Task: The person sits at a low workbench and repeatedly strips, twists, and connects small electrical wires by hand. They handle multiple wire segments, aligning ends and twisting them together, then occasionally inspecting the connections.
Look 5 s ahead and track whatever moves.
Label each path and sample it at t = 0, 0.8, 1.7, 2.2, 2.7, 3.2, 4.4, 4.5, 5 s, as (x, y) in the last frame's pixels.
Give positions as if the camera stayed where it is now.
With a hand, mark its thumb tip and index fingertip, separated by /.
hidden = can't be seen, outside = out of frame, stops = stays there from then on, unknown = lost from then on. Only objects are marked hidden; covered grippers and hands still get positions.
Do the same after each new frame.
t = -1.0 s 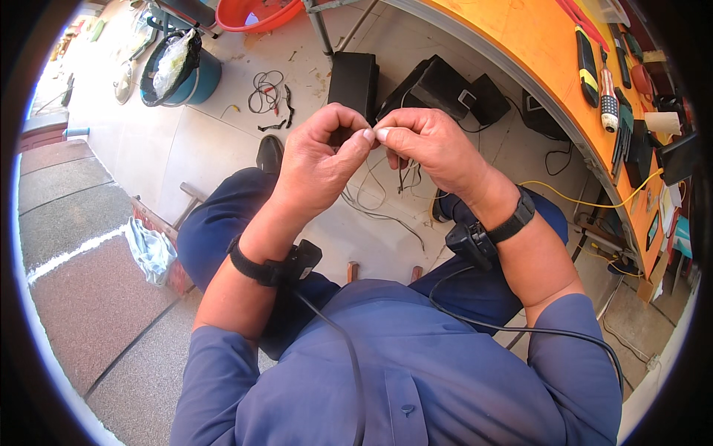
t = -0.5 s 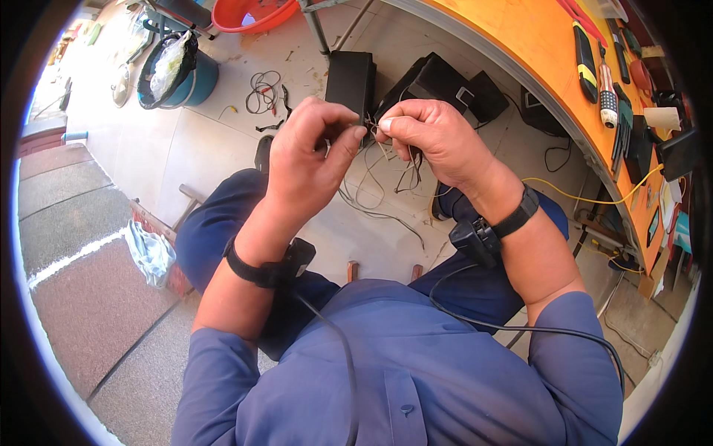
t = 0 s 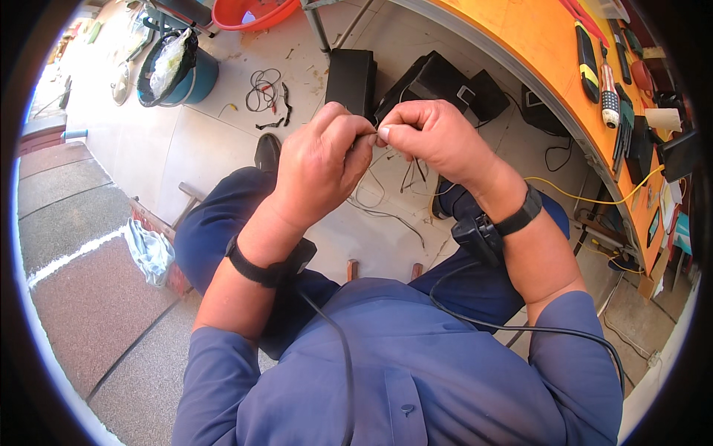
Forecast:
right hand: (386, 133)/(386, 143) (387, 133)/(383, 129) (393, 126)/(389, 127) (391, 127)/(388, 125) (390, 130)/(388, 128) (389, 133)/(386, 134) (395, 133)/(391, 133) (395, 132)/(392, 134) (390, 139)/(390, 139)

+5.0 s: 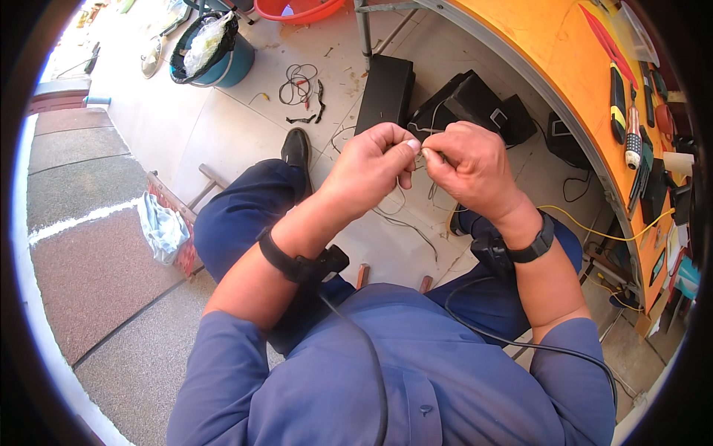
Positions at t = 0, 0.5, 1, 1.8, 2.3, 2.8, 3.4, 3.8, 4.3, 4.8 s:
bundle of thin electrical wires: (420, 159) (427, 163) (425, 157) (411, 164) (410, 171) (391, 165) (394, 150) (392, 149) (387, 133) (387, 128)
left hand: (415, 144)/(415, 151) (417, 153)/(415, 145) (414, 161)/(414, 146) (402, 145)/(403, 162) (406, 159)/(408, 155) (383, 136)/(383, 151) (377, 125)/(377, 139) (380, 134)/(378, 143) (375, 116)/(372, 137) (375, 113)/(372, 136)
right hand: (432, 152)/(432, 152) (433, 148)/(431, 157) (436, 146)/(432, 152) (426, 157)/(427, 154) (415, 156)/(411, 167) (410, 156)/(413, 159) (408, 144)/(405, 152) (403, 150)/(401, 160) (403, 146)/(411, 154) (405, 146)/(413, 154)

